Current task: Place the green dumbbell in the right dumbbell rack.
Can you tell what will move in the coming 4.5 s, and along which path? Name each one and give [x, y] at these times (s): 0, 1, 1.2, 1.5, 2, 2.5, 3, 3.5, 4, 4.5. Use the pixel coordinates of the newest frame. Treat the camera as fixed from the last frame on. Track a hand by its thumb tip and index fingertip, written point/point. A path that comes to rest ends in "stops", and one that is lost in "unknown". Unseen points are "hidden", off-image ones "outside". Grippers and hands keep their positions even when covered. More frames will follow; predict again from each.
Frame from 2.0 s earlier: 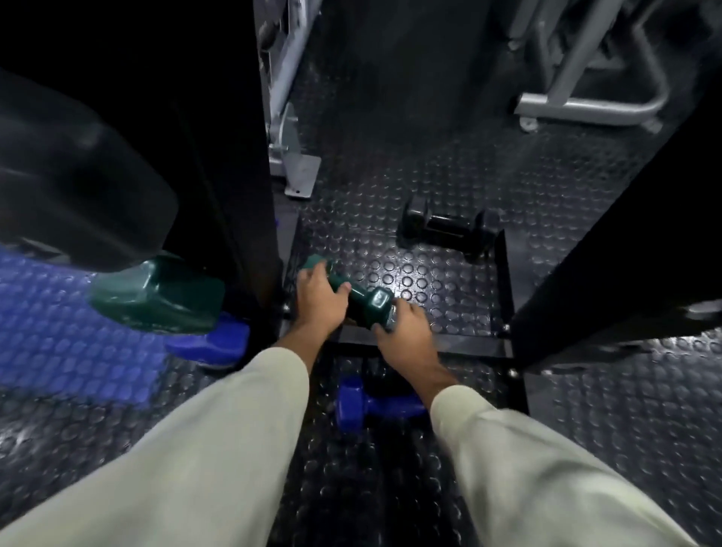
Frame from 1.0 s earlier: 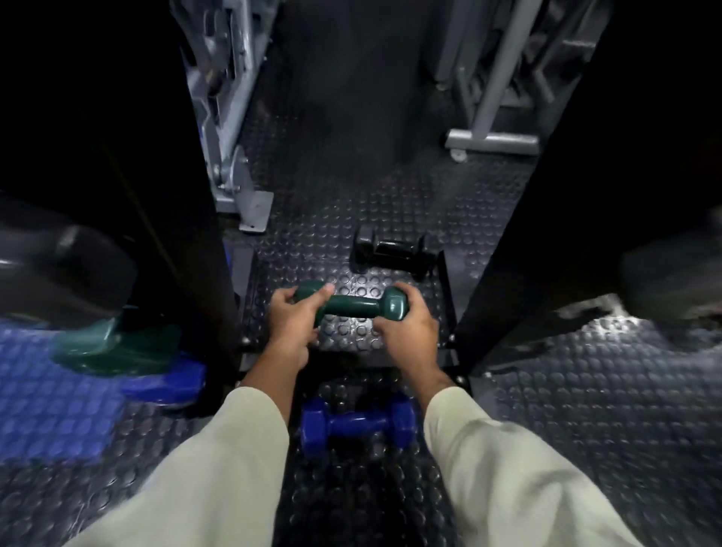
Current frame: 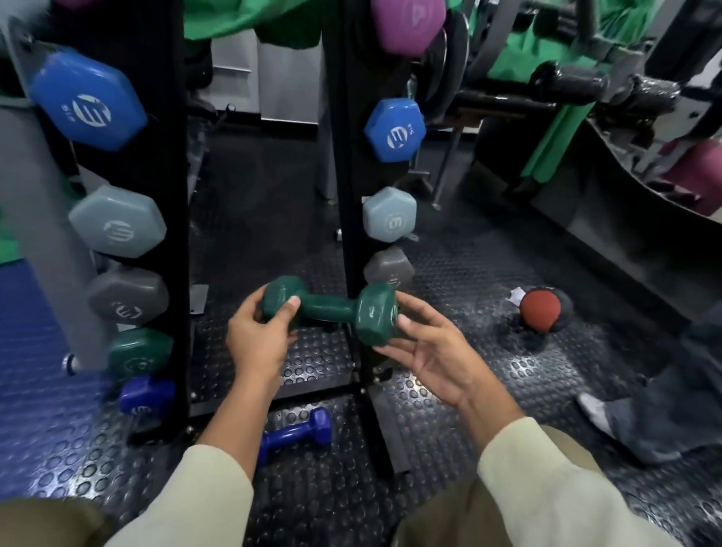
green dumbbell: [329, 309] [418, 342] [417, 323] [402, 298] [387, 307] [389, 312] [381, 305] [367, 331] stops
left hand: [295, 298]/[274, 285] [409, 326]/[409, 302] [407, 315]/[409, 298] [363, 310]/[345, 283] [387, 305]/[362, 281] [399, 297]/[399, 305] [395, 301]/[401, 308] [375, 308]/[394, 315] [386, 328]/[392, 301] [373, 327]/[388, 302]
right hand: [393, 325]/[389, 299] [412, 386]/[438, 358] [407, 362]/[434, 339] [391, 325]/[417, 306] [391, 324]/[408, 298] [416, 286]/[409, 285] [395, 243]/[388, 245] [374, 251]/[366, 246] [376, 258]/[371, 249] [377, 264]/[369, 254]

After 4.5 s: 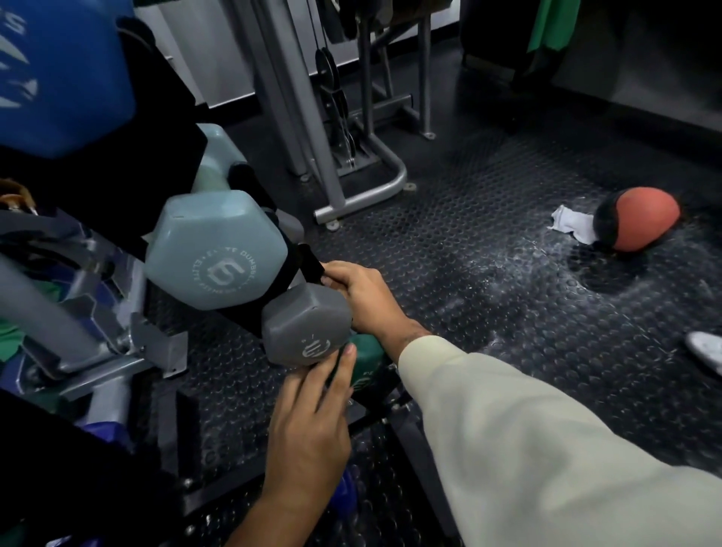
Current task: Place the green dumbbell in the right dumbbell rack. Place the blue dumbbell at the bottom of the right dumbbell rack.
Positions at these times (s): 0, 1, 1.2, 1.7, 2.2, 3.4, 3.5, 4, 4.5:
green dumbbell: [365, 358] [342, 357] [343, 357] [345, 359] [339, 360] [355, 362] stops
dark blue dumbbell: [344, 493] [344, 493] [344, 493] [344, 493] [344, 493] [320, 497] [322, 496] [325, 496] [343, 515]
left hand: [335, 393]/[344, 352] [236, 321]/[270, 329] [261, 281]/[298, 285] [275, 285]/[299, 296] [241, 451]/[229, 405] outside/[243, 543] outside/[259, 545] [278, 535]/[252, 540] outside
right hand: [327, 280]/[311, 269] [330, 388]/[364, 328] [329, 381]/[360, 325] [330, 380]/[359, 326] [328, 395]/[362, 336] [314, 507]/[326, 474] [314, 502]/[328, 474] [318, 499]/[336, 480] [329, 492]/[322, 459]

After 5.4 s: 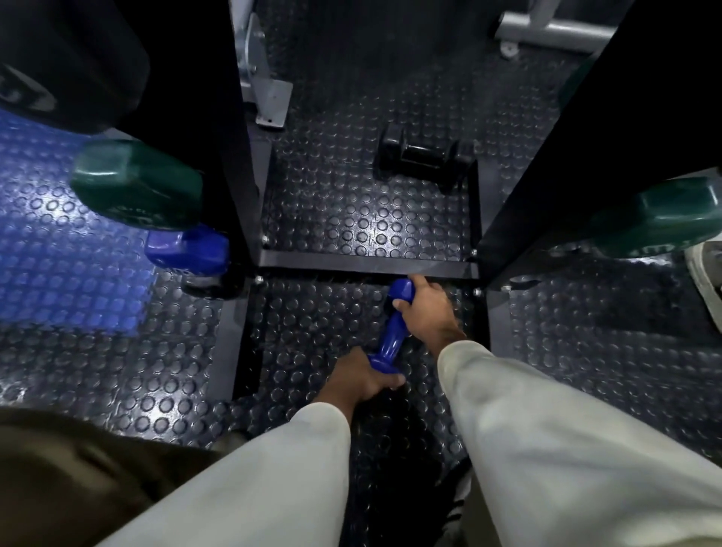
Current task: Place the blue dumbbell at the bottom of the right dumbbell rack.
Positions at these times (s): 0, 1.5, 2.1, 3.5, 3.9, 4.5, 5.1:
dark blue dumbbell: [394, 330] [501, 318] [613, 268] [565, 275] [563, 277] [568, 276] [563, 271]
left hand: [402, 381]/[363, 361] [480, 386]/[448, 328] [636, 353]/[557, 296] [570, 265]/[566, 277] [566, 268]/[572, 279] [575, 255]/[555, 282] [582, 292]/[587, 251]
right hand: [398, 302]/[410, 280] [550, 299]/[580, 284] [666, 225]/[693, 195] [663, 147]/[647, 169] unknown

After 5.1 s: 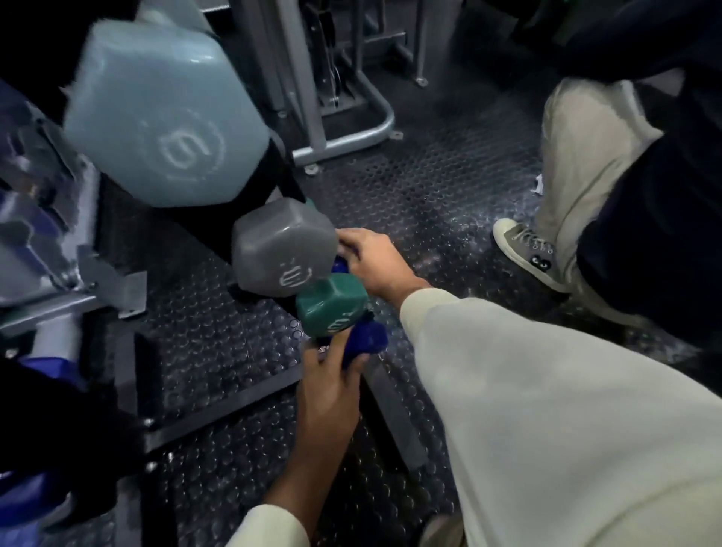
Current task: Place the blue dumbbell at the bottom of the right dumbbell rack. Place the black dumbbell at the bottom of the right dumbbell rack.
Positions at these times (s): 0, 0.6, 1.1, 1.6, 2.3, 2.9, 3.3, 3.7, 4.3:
left hand: [362, 355]/[350, 323] [365, 349]/[350, 322] [364, 352]/[352, 323] [274, 296]/[293, 299] [283, 267]/[300, 275] [279, 263]/[304, 271] [243, 310]/[238, 298] [222, 361]/[212, 340] [240, 390]/[226, 373]
right hand: [339, 251]/[325, 237] [336, 256]/[319, 241] [335, 271]/[321, 256] [387, 313]/[378, 324] [327, 346]/[373, 327] [324, 345]/[364, 317] [287, 381]/[306, 367] [262, 324]/[273, 315] [261, 281]/[274, 274]

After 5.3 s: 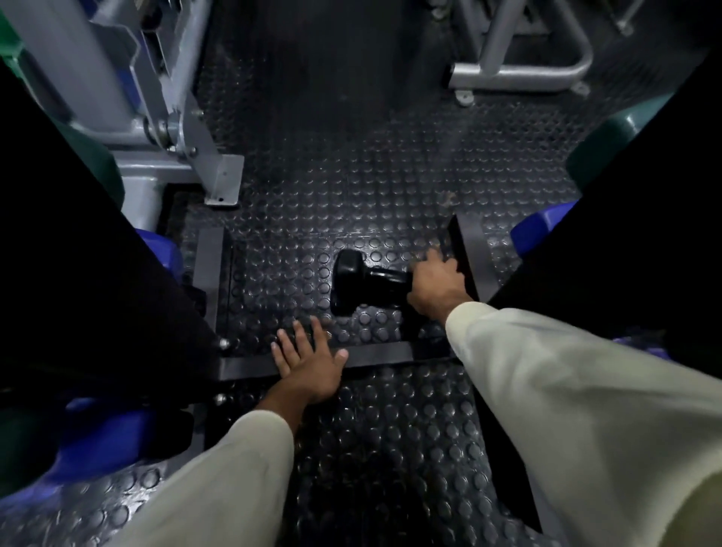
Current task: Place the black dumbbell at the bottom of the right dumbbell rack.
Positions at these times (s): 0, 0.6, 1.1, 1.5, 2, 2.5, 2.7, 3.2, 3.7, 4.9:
black dumbbell: [386, 283] [379, 368] [390, 485] [394, 477] [433, 464] [580, 487] [619, 469] [601, 392] [578, 377] [555, 388]
left hand: [344, 345]/[310, 314] [353, 374]/[320, 350] [355, 440]/[320, 457] [376, 462]/[331, 475] [405, 452]/[365, 442] [559, 498]/[487, 462] [602, 488]/[537, 462] [594, 422]/[561, 425] [564, 379]/[562, 391] [555, 385]/[546, 378]
right hand: [415, 295]/[418, 275] [413, 388]/[418, 365] [425, 490]/[437, 450] [414, 447]/[427, 443] [473, 457]/[475, 437] [659, 485]/[663, 458] [681, 467]/[688, 417] [629, 363]/[619, 329] [597, 308]/[590, 277] unknown

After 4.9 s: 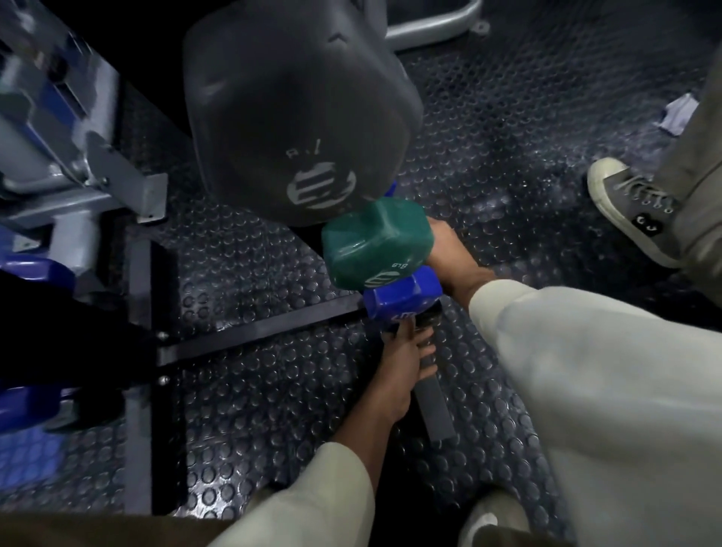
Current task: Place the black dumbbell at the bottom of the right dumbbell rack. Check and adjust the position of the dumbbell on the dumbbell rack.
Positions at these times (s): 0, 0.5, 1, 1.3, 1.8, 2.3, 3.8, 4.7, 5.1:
black dumbbell: [420, 319] [421, 318] [419, 317] [407, 324] [407, 329] [397, 327] [373, 342] [358, 429] hidden
left hand: [410, 316]/[414, 312] [402, 313]/[410, 323] [399, 312]/[410, 325] [376, 319]/[382, 325] [376, 309]/[352, 277] [359, 295]/[350, 234] [73, 430]/[88, 407] unknown

